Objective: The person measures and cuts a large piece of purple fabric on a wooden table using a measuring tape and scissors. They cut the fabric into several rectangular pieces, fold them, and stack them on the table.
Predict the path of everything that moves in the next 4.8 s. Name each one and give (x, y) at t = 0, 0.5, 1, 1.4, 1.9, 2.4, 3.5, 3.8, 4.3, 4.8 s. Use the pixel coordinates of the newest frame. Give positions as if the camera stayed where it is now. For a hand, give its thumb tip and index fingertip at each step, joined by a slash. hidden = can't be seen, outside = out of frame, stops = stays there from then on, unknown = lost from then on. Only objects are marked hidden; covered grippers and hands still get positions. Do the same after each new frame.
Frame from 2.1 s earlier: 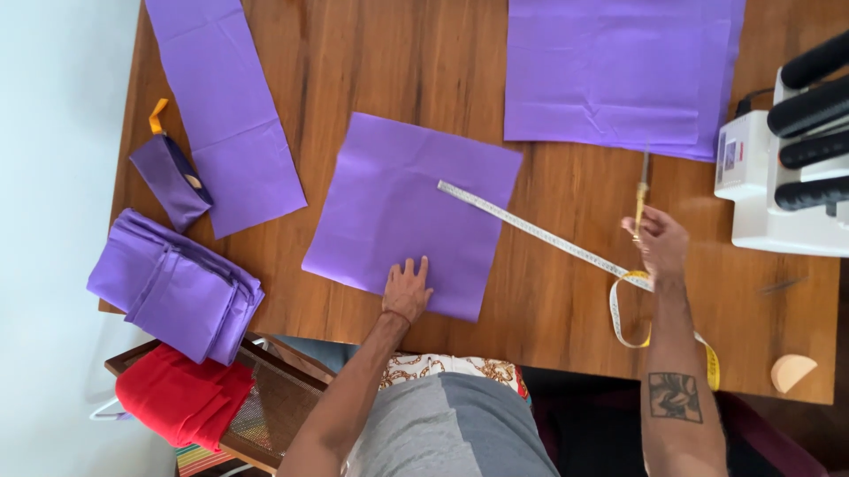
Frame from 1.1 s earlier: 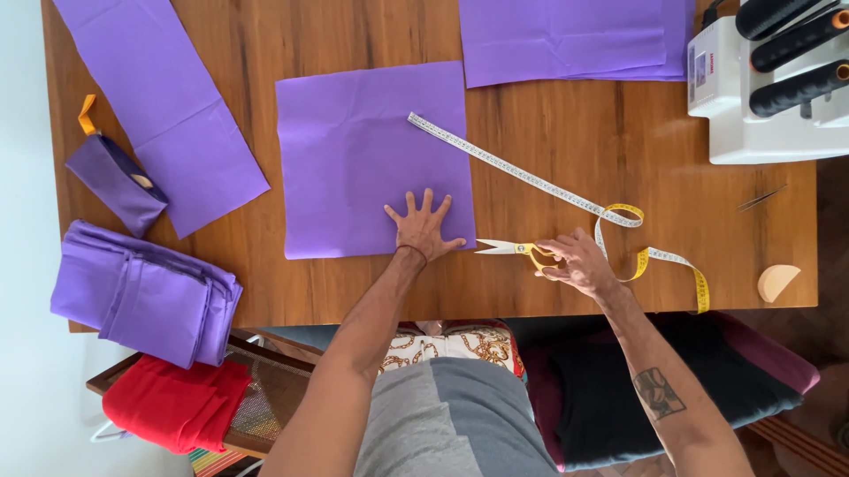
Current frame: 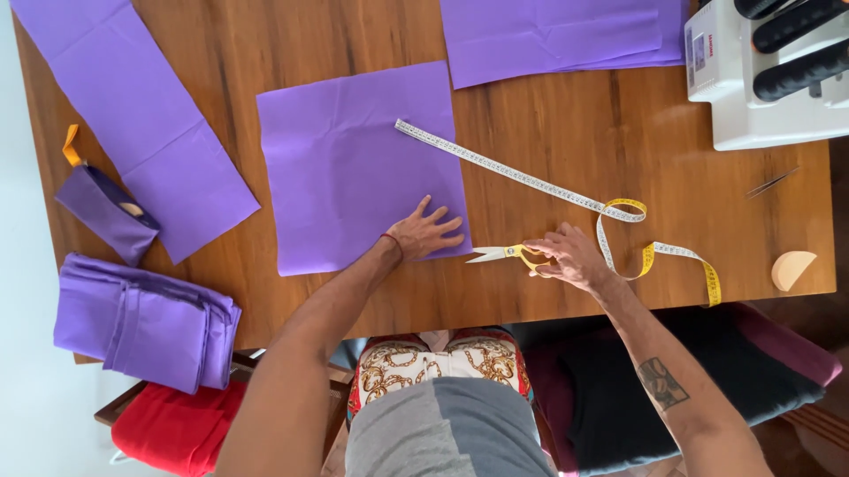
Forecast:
gold-handled scissors: (513, 252) (509, 248) (502, 243) (500, 244) (491, 244) (484, 247) (453, 257) (447, 257) (435, 259) (436, 259)
left hand: (434, 242)/(462, 238) (434, 228)/(466, 239) (433, 229)/(468, 241) (432, 229)/(467, 241) (432, 228)/(466, 240) (428, 228)/(465, 240) (435, 229)/(465, 240) (438, 230)/(466, 240) (446, 231)/(460, 239) (409, 231)/(424, 228)
right hand: (534, 276)/(526, 247) (530, 273)/(523, 241) (528, 267)/(514, 237) (525, 264)/(514, 241) (511, 271)/(501, 240) (501, 275)/(493, 245) (476, 286)/(469, 259) (468, 282)/(463, 260) (454, 283)/(449, 261) (455, 280)/(448, 263)

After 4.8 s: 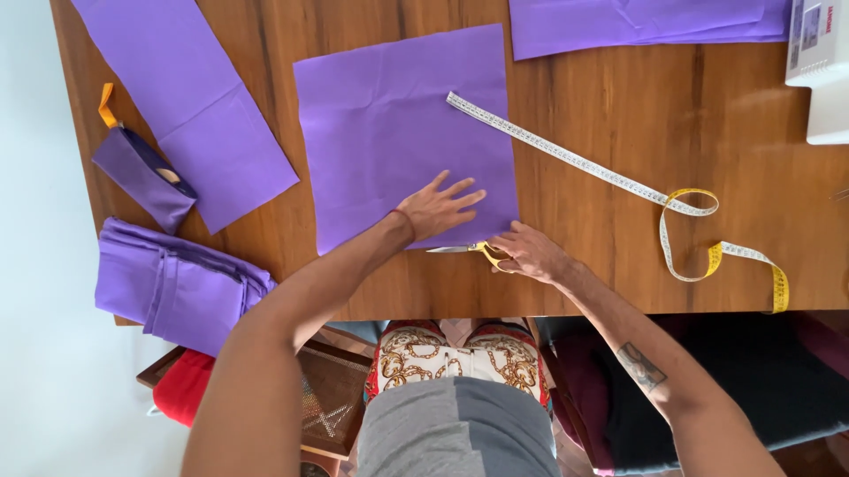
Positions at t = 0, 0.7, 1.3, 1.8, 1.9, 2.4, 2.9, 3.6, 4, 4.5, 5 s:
gold-handled scissors: (479, 248) (476, 246) (471, 243) (460, 244) (460, 245) (448, 243) (435, 246) (422, 247) (451, 244) stops
left hand: (453, 217)/(469, 215) (394, 216)/(432, 217) (395, 217)/(434, 218) (399, 216)/(436, 220) (399, 215)/(437, 219) (400, 215)/(437, 220) (401, 214)/(438, 219) (409, 214)/(442, 217) (418, 231)/(444, 212) (375, 246)/(408, 225) (371, 239)/(411, 228)
right hand: (498, 270)/(492, 252) (494, 273)/(491, 250) (494, 267)/(491, 249) (484, 266)/(475, 247) (484, 263)/(476, 247) (471, 263)/(465, 248) (456, 265)/(453, 249) (443, 264)/(440, 250) (471, 260)/(466, 244) (470, 265)/(466, 246) (470, 273)/(464, 247)

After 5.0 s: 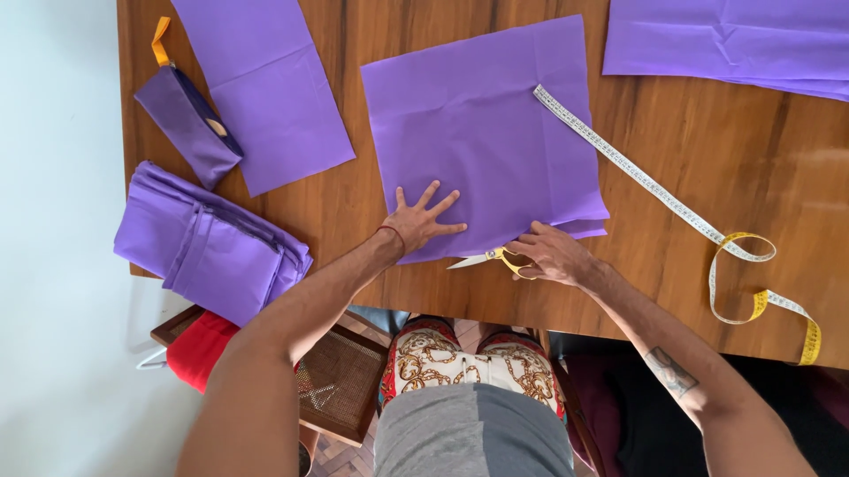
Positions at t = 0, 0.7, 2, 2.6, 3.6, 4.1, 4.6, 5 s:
square purple fabric sheet: (487, 143) (487, 141) (491, 143) (491, 141) (482, 162) (471, 208) (481, 208) (463, 201)
gold-handled scissors: (497, 253) (487, 254) (459, 261) (439, 264) (595, 267) (656, 236) stops
left hand: (417, 231)/(460, 227) (419, 230)/(460, 228) (423, 231)/(463, 229) (426, 233)/(463, 230) (419, 247)/(458, 244) (417, 261)/(411, 232) (400, 209)/(380, 208) (394, 194)/(378, 199)
right hand: (516, 283)/(515, 256) (506, 279)/(502, 255) (480, 285)/(476, 262) (458, 287)/(455, 266) (575, 289)/(591, 274) (631, 255)/(655, 253) (596, 243)/(598, 225) (534, 261)/(540, 236)

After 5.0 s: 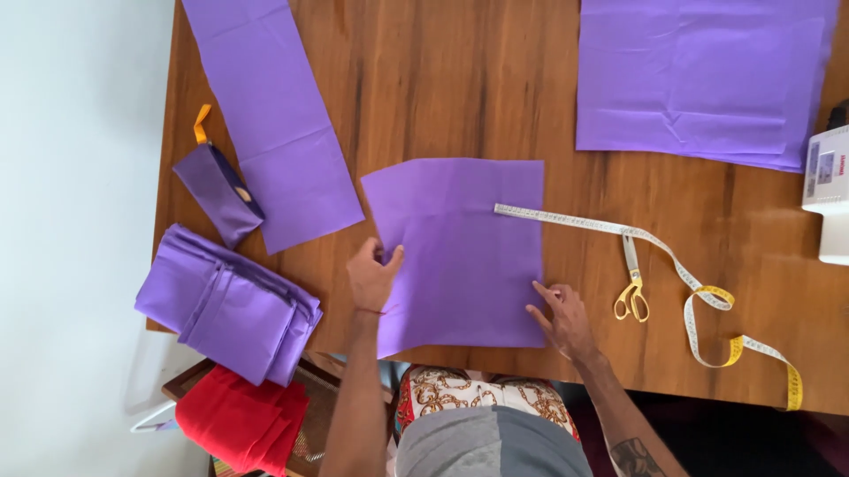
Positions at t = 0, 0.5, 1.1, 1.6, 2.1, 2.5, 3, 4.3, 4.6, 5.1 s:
square purple fabric sheet: (460, 254) (516, 143) (766, 57) (651, 50) (627, 61) stops
white and yellow measuring tape: (694, 288) (694, 288) (694, 288) (694, 288) (694, 288) (694, 288) (694, 288) (671, 248) (680, 255) (703, 275)
long purple fabric strip: (269, 103) (269, 103) (269, 103) (269, 103) (269, 103) (269, 103) (276, 104) (380, 185) (398, 191) (408, 202)
left hand: (400, 248)/(385, 252) (581, 139)/(576, 119) outside outside (531, 47)/(508, 21) (416, 114)/(411, 106) (354, 227)/(331, 208) (438, 315)/(445, 288) (473, 320)/(479, 291) (514, 314)/(516, 281)
right hand: (527, 308)/(532, 285) (534, 300)/(547, 282) (540, 301)/(550, 284) (542, 297)/(553, 281) (543, 296)/(554, 279) (544, 297)/(555, 280) (539, 294)/(551, 276) (563, 229)/(574, 225) (584, 215)/(588, 213) (557, 213)/(556, 210)

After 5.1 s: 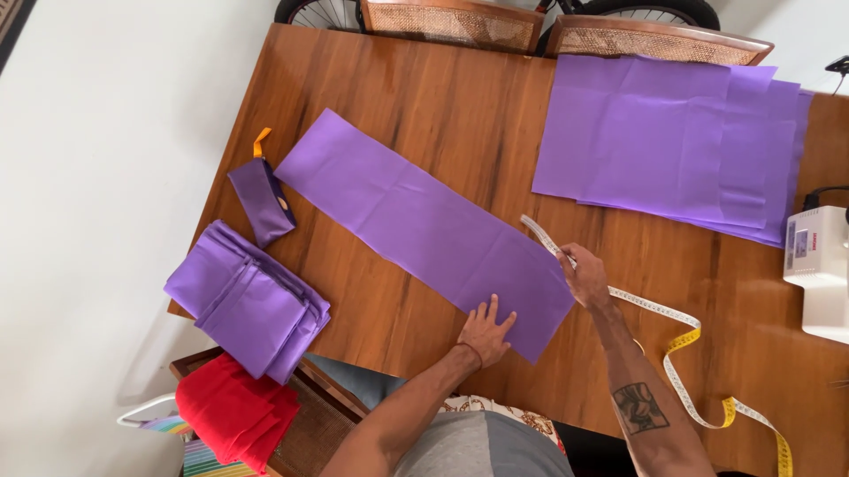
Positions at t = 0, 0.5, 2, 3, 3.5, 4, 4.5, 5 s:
white and yellow measuring tape: (683, 318) (675, 309) (574, 301) stops
long purple fabric strip: (424, 228) (443, 230) (386, 214) stops
small folded purple fabric piece: (256, 318) (256, 318) (258, 318) (381, 314) (414, 310) (420, 298) (430, 316) (438, 321)
small folded purple fabric piece: hidden hidden hidden hidden (364, 343) (269, 318) stops
left hand: (509, 346)/(514, 315) (515, 295)/(511, 263) (258, 353)/(225, 354) (397, 351)/(388, 341) (356, 350)/(353, 345) (255, 344)/(231, 343) stops
right hand: (555, 252)/(556, 251) (542, 292)/(538, 285) (511, 253)/(518, 246) (395, 313)/(404, 294) (437, 300)/(438, 296) (436, 299)/(436, 292) (447, 319)/(445, 306) (453, 325)/(460, 310)

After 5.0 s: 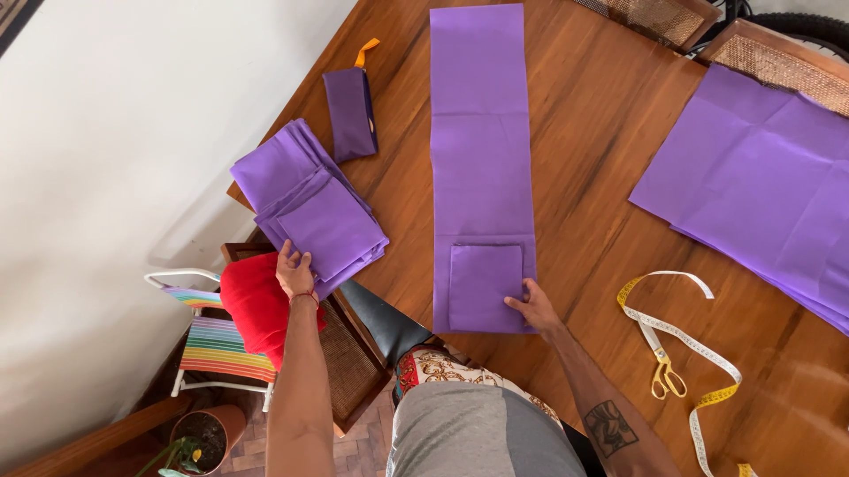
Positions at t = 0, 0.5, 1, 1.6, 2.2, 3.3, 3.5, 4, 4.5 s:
long purple fabric strip: (482, 166) (482, 166) (482, 166) (482, 166) (487, 184) (477, 153) (478, 153) (482, 169) (469, 230)
small folded purple fabric piece: (486, 288) (485, 290) (483, 291) (512, 275) (604, 250) stops
left hand: (308, 253)/(286, 239) (300, 253)/(276, 239) (326, 252)/(330, 249) (460, 338)/(463, 303) (451, 340)/(457, 332) (441, 197)/(412, 170) (440, 228)/(412, 198) (438, 245)/(429, 223) (427, 291)/(425, 261)
right hand: (503, 298)/(513, 285) (507, 298)/(515, 286) (507, 300)/(516, 287) (532, 285)/(544, 270) (605, 282)/(605, 269) (519, 232)/(527, 230) (522, 231)/(528, 232) (514, 242)/(523, 246) (512, 252)/(515, 244)

